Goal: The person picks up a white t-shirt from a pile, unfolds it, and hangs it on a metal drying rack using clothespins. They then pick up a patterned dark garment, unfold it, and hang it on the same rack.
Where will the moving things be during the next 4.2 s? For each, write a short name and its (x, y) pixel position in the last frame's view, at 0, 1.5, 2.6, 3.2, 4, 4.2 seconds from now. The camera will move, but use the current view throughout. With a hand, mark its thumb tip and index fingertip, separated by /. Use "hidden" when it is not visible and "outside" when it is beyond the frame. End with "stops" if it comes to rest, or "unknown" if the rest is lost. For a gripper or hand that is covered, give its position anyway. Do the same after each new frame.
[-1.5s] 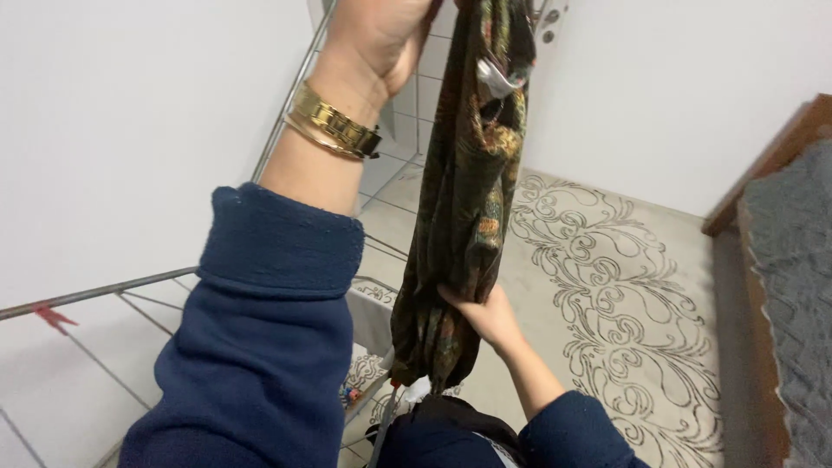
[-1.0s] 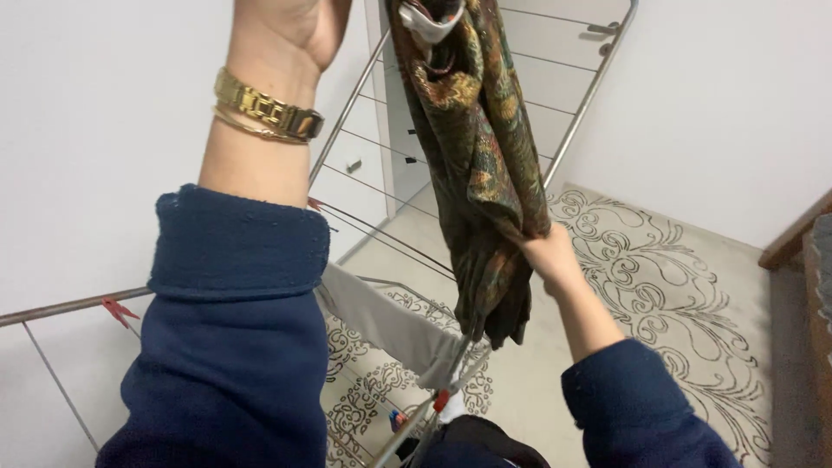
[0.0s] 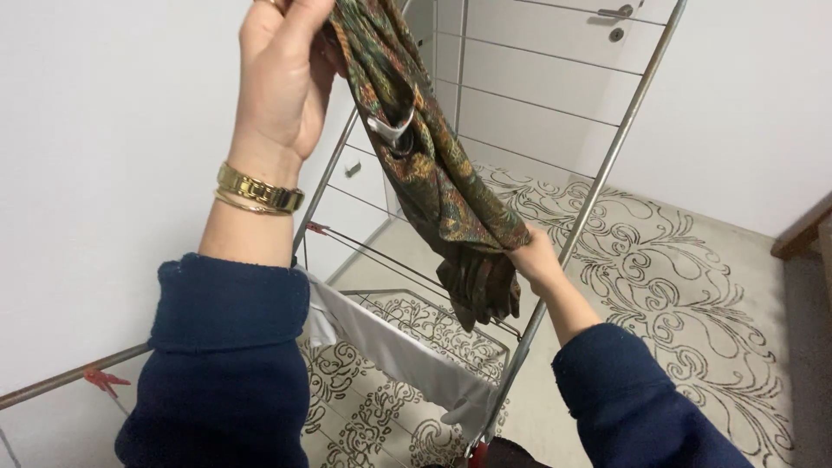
dark green patterned garment: (442, 195) (468, 307) (440, 276) (435, 246) (426, 232) (420, 239)
right hand: (499, 242)/(505, 245) (489, 261)/(484, 242) (548, 262)/(551, 241) (573, 227)/(577, 222) (574, 213)/(576, 206) (569, 221)/(571, 213)

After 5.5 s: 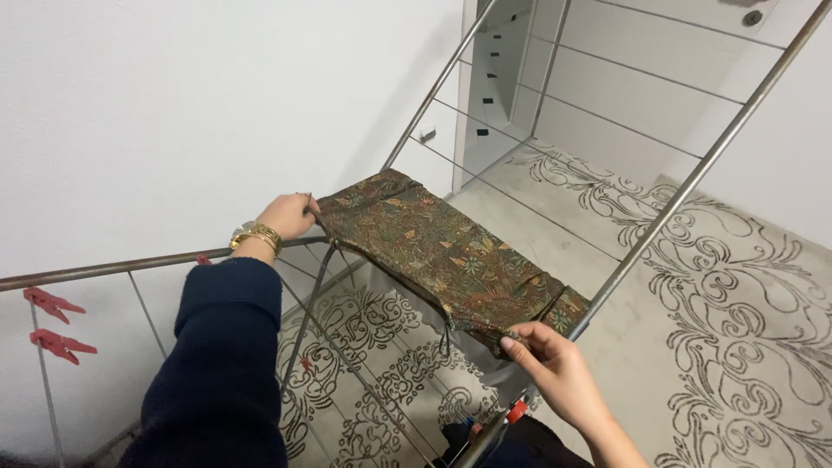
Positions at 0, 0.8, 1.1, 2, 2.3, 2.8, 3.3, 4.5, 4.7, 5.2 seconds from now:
dark green patterned garment: (445, 254) (451, 262) (464, 253) (477, 256) (479, 259) (473, 257) (477, 266) stops
left hand: (310, 214)/(319, 214) (333, 237)/(340, 240) (359, 196)/(363, 196) (407, 206)/(414, 204) (441, 211)/(446, 210) (560, 269)/(560, 275) (583, 318)/(553, 311) (561, 301)/(549, 315) (575, 299)/(556, 316) (564, 309)/(541, 296)
right hand: (506, 346)/(501, 343) (493, 356)/(489, 355) (528, 313)/(520, 313) (549, 303)/(545, 297) (589, 302)/(584, 299) (626, 330)/(616, 325) (614, 354)/(606, 349) (587, 335)/(583, 340) (573, 342)/(571, 341) (541, 376)/(539, 368)

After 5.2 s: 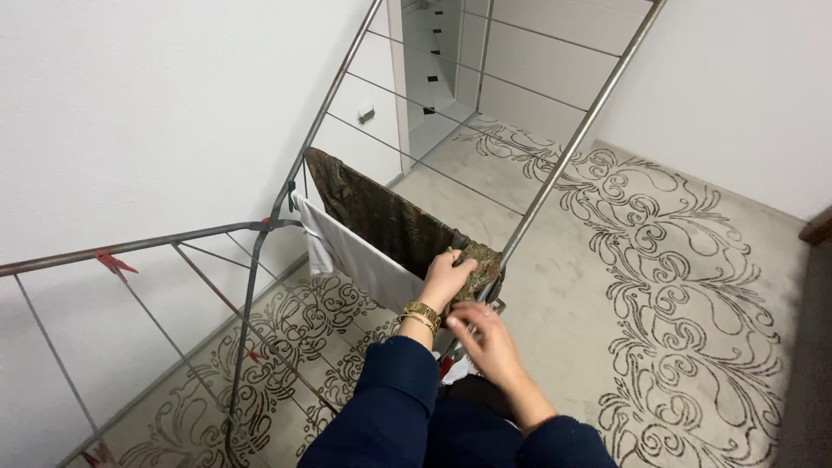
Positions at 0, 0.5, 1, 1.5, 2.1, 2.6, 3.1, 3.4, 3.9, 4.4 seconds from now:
dark green patterned garment: (394, 226) (395, 230) (400, 239) (402, 246) (404, 250) (413, 250) (405, 232) (396, 223) stops
left hand: (477, 261)/(461, 253) (461, 275)/(459, 278) (425, 278)/(427, 297) (426, 287)/(457, 311) (459, 300)/(425, 287) (449, 227)/(447, 223) (438, 224)/(432, 219) (445, 244)/(442, 239) (402, 218)/(412, 201) (385, 217)/(398, 193)
right hand: (452, 321)/(452, 316) (498, 261)/(510, 266) (487, 291)/(501, 266) (463, 331)/(474, 297) (521, 352)/(520, 333) (559, 349)/(549, 343) (555, 321)/(544, 318) (535, 298)/(527, 299) (475, 270)/(484, 264) (450, 269)/(455, 275)

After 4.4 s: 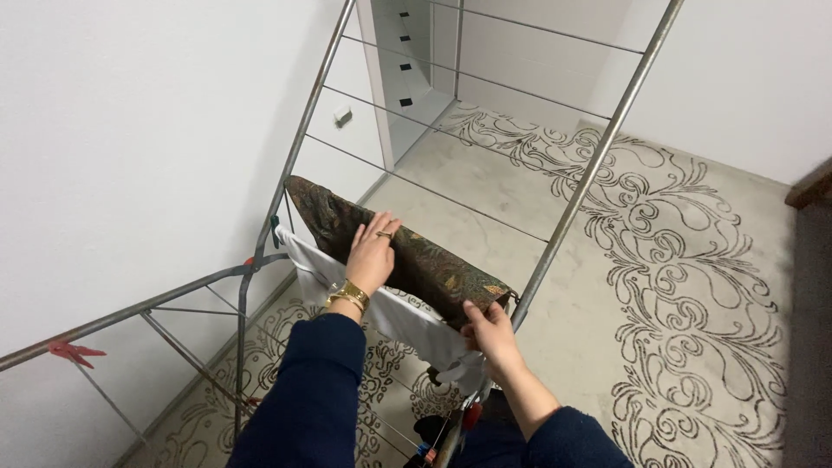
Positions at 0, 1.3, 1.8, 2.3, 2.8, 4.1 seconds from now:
left hand: (388, 250)/(401, 222) (400, 256)/(412, 228) (305, 200)/(299, 198) (300, 186)/(295, 194) (271, 206)/(278, 207) (309, 208)/(311, 206)
right hand: (469, 304)/(473, 307) (505, 287)/(515, 290) (424, 294)/(430, 296) (392, 286)/(391, 289) (344, 272)/(342, 267) (307, 289)/(296, 285)

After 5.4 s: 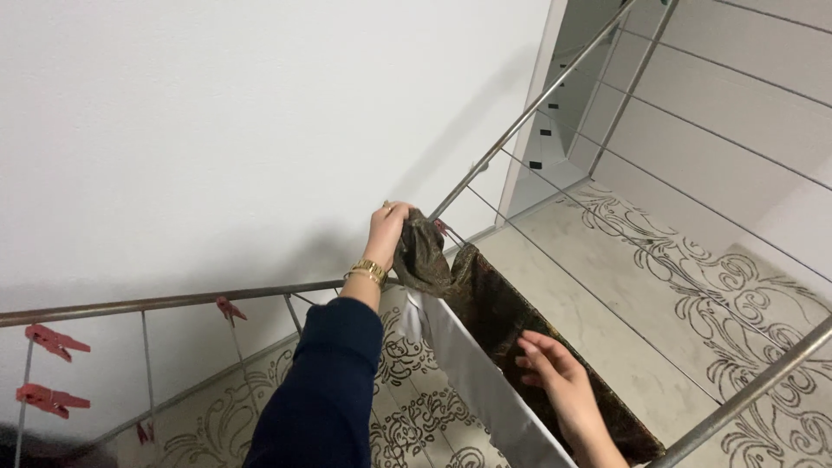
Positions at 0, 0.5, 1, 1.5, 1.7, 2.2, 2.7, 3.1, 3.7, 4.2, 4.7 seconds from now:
dark green patterned garment: (523, 331) (525, 343) (530, 351) (536, 359) (539, 362) (527, 341) (529, 337) (537, 350) (532, 348) (538, 347) (527, 338)
left hand: (406, 212)/(416, 215) (431, 224)/(435, 221) (453, 249)/(451, 246) (465, 264)/(462, 263) (463, 259)/(458, 262) (454, 217)/(453, 230) (441, 208)/(434, 226) (439, 216)/(440, 222) (453, 236)/(452, 223) (518, 271)/(514, 251) (584, 343)/(572, 321)
right hand: (529, 348)/(522, 333) (582, 384)/(571, 372) (617, 395)/(608, 385) (624, 417)/(622, 399) (625, 421)/(630, 406) (639, 416)/(639, 414) (654, 416)/(660, 422) (672, 437)/(671, 426) (643, 458)/(652, 426) (647, 463)/(660, 428) outside/(644, 434)

